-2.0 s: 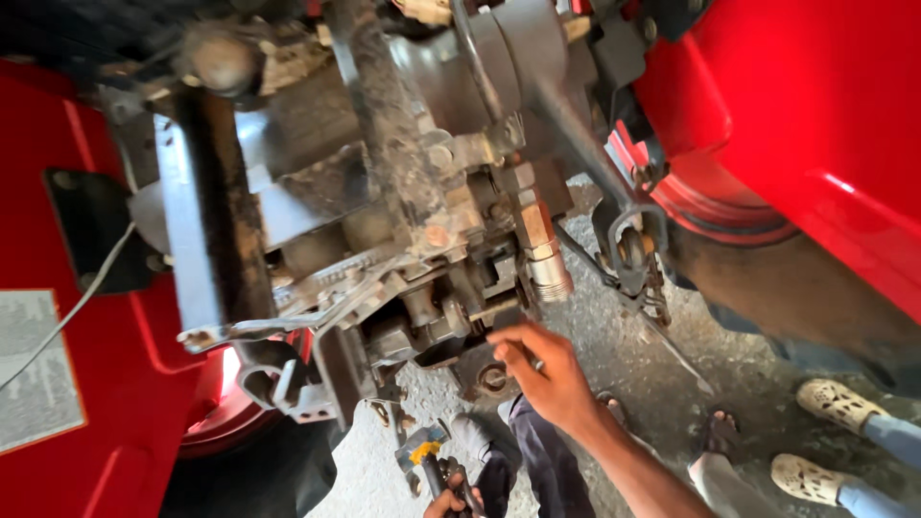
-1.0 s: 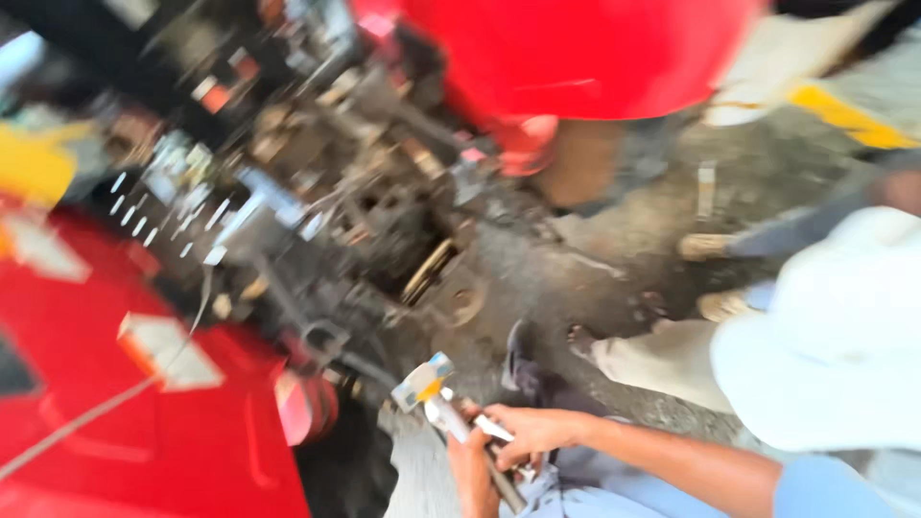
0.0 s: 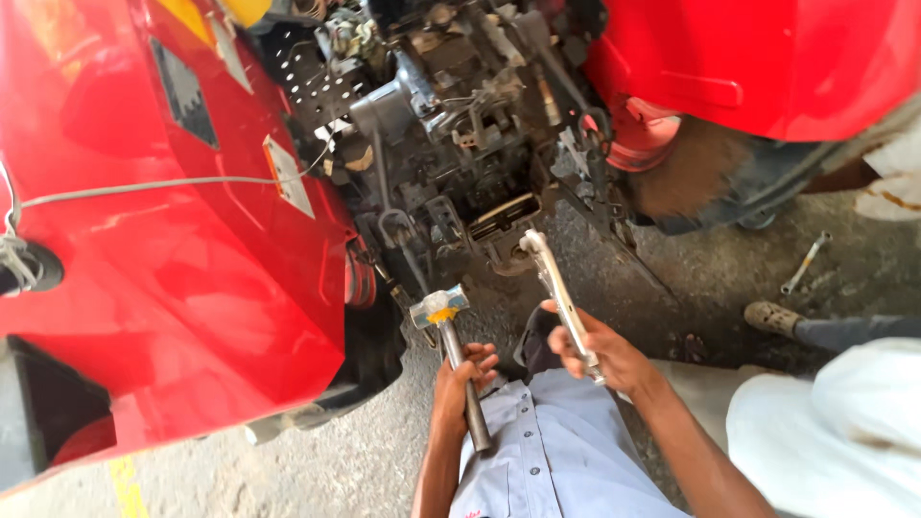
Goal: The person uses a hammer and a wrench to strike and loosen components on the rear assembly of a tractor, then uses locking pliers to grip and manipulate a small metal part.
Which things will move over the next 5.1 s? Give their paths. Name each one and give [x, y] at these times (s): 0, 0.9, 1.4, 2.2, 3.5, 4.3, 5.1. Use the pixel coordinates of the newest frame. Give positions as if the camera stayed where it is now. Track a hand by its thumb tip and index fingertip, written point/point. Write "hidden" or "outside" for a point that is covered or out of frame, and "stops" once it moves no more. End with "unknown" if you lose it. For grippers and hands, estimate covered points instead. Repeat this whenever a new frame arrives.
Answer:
steel-handled hammer with yellow collar: [452, 345] [437, 287] [389, 249] [382, 215] [405, 230] [681, 172] hidden
silver locking pliers: [561, 302] [490, 225] [453, 196] [460, 182] [487, 206] [488, 247] [521, 440]
small cylindrical metal pin: [527, 243] [450, 198] [423, 163] [433, 150] [465, 179] [476, 197] [506, 385]
left hand: [475, 372]/[478, 348] [456, 295]/[456, 282] [405, 248]/[404, 249] [392, 222]/[388, 219] [418, 234]/[414, 236] [470, 255]/[473, 251] [530, 502]/[521, 443]
right hand: [578, 341]/[550, 309] [499, 255]/[494, 244] [450, 226]/[452, 215] [454, 208]/[456, 199] [496, 247]/[501, 252] [478, 289]/[480, 274] [505, 476]/[504, 468]

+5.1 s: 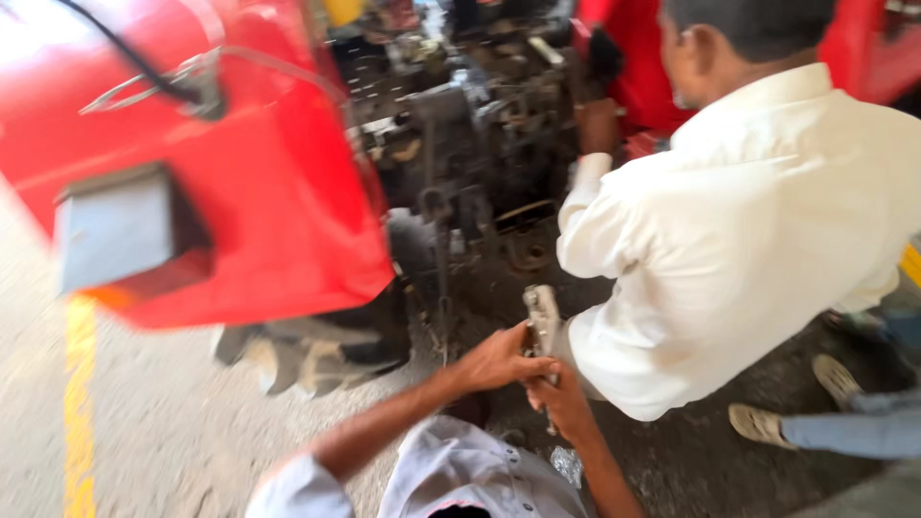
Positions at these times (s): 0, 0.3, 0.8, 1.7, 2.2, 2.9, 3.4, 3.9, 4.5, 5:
silver locking pliers: [544, 334] [536, 354] [403, 274] [342, 160] [341, 161] [339, 157] [337, 158] [337, 158] [336, 158] [328, 155]
small cylindrical metal pin: [531, 296] [527, 297] [395, 210] [392, 111] [385, 113] [376, 111] [371, 110] [368, 110] [366, 110] [361, 106]
left hand: [555, 363]/[544, 333] [474, 355]/[466, 323] [318, 229]/[317, 210] [292, 171]/[307, 148] [302, 182]/[318, 149] [303, 180]/[314, 155] [303, 179]/[316, 156] [307, 178]/[319, 157] [304, 179]/[318, 156] [296, 172]/[312, 150]
right hand: [524, 375]/[522, 372] [513, 387]/[517, 381] [377, 305]/[385, 295] [312, 183]/[304, 179] [303, 180]/[293, 183] [297, 177]/[286, 181] [293, 175]/[280, 182] stops

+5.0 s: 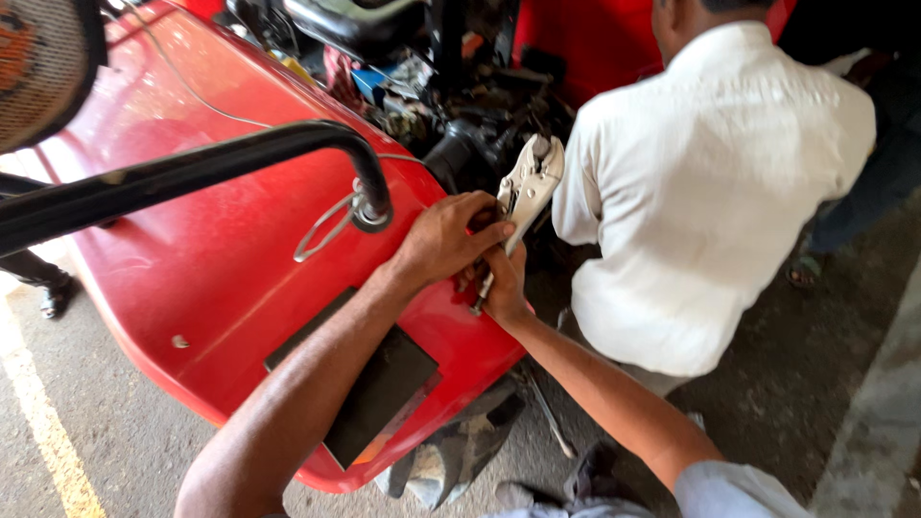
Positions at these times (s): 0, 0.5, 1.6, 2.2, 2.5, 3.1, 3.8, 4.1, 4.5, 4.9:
silver locking pliers: [522, 204] [506, 208] [562, 336] [646, 477] outside outside outside outside outside outside
small cylindrical metal pin: [541, 147] [514, 149] [531, 263] [595, 403] hidden hidden outside outside outside outside
left hand: [512, 229]/[493, 210] [511, 246]/[481, 212] [553, 293]/[550, 247] [653, 446]/[634, 413] outside/[586, 508] outside outside outside outside outside
right hand: [485, 240]/[473, 254] [477, 249]/[465, 258] [546, 394]/[543, 381] outside/[626, 506] outside outside outside outside outside outside

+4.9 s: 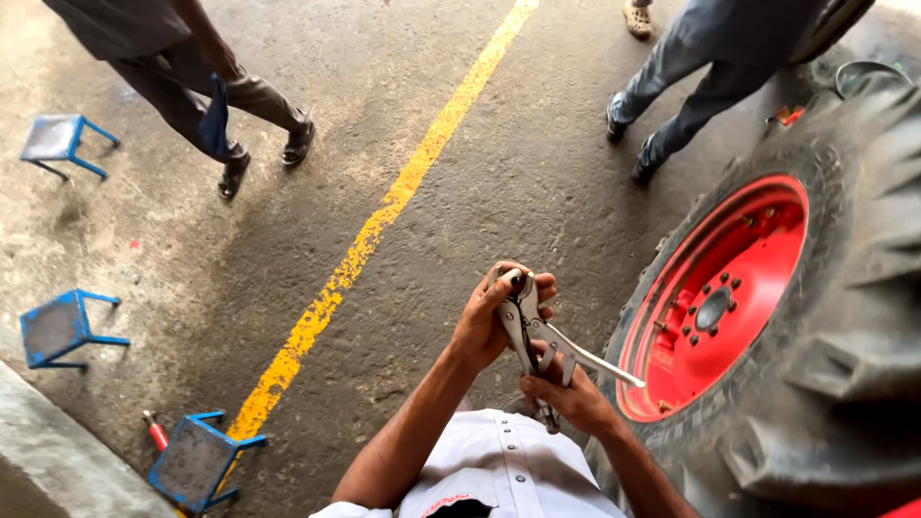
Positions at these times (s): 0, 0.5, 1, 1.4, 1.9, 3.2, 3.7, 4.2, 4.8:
silver locking pliers: [532, 340] [477, 214] [411, 113] [361, 77] [406, 13] outside outside outside outside
small cylindrical metal pin: [512, 278] [438, 103] hidden hidden hidden hidden hidden hidden hidden
left hand: [504, 277]/[524, 270] [427, 103]/[445, 99] [403, 109]/[419, 122] [358, 82]/[368, 97] [394, 2]/[407, 10] outside outside outside outside
right hand: [524, 379]/[516, 349] [482, 249]/[476, 226] [404, 137]/[408, 117] [399, 75]/[390, 89] [417, 32]/[415, 44] outside outside outside outside

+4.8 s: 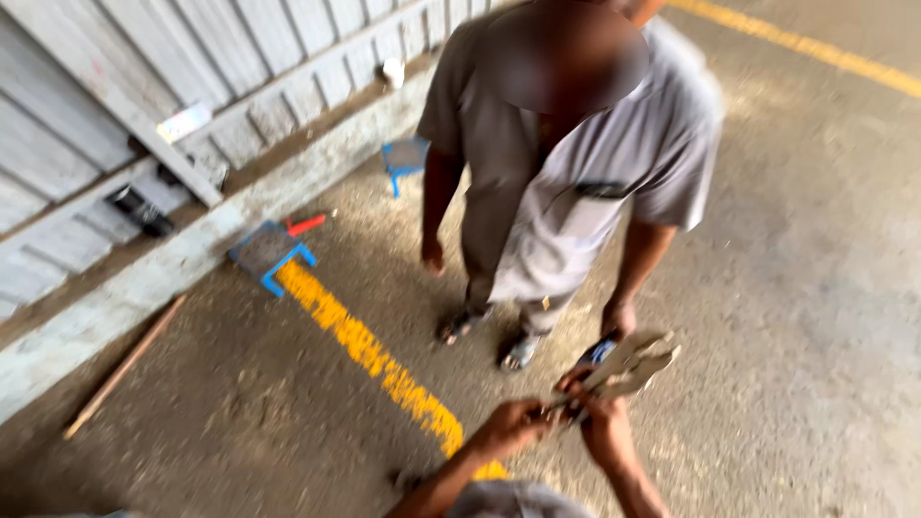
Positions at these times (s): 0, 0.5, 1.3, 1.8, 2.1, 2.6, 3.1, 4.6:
silver locking pliers: [616, 376] [476, 344] [360, 336] [293, 208] [304, 199] [293, 141] [347, 170] [288, 177]
left hand: [553, 424]/[553, 422] [400, 391]/[409, 398] [284, 347]/[294, 355] [279, 288]/[286, 292] [265, 247]/[287, 253] [248, 180]/[267, 186] [331, 178]/[346, 188] [288, 150]/[293, 158]
right hand: [578, 391]/[570, 385] [435, 358]/[435, 346] [359, 317]/[360, 320] [264, 256]/[267, 261] [270, 231]/[268, 231] [238, 142]/[244, 144] [296, 141]/[306, 143] [288, 145]/[298, 152]

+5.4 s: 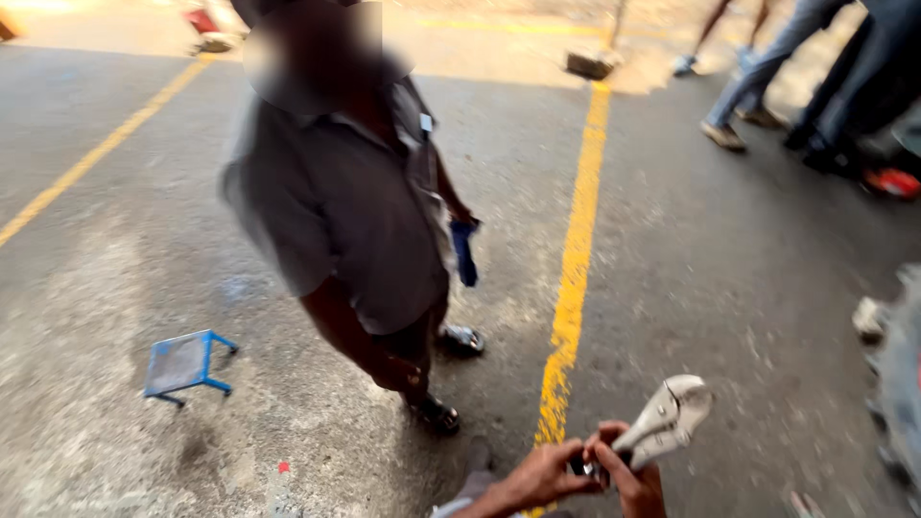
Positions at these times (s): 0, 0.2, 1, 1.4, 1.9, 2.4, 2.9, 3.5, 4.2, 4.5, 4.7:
silver locking pliers: [651, 427] [689, 427] [670, 487] [676, 490] [680, 498] [700, 513] outside outside outside stops
small cylindrical metal pin: hidden hidden [601, 403] [641, 412] [667, 429] [688, 436] [720, 448] [717, 460] [731, 473] stops
left hand: [597, 482]/[584, 461] [585, 444]/[580, 450] [609, 388]/[627, 401] [645, 397]/[665, 416] [663, 413]/[671, 419] [679, 425]/[691, 422] [709, 453]/[712, 433] [705, 465]/[726, 455] [726, 479]/[738, 466] stops
right hand: [604, 449]/[604, 432] [632, 434]/[638, 415] [627, 492]/[638, 460] [641, 515]/[640, 477] outside/[652, 501] outside/[669, 512] outside outside outside outside outside

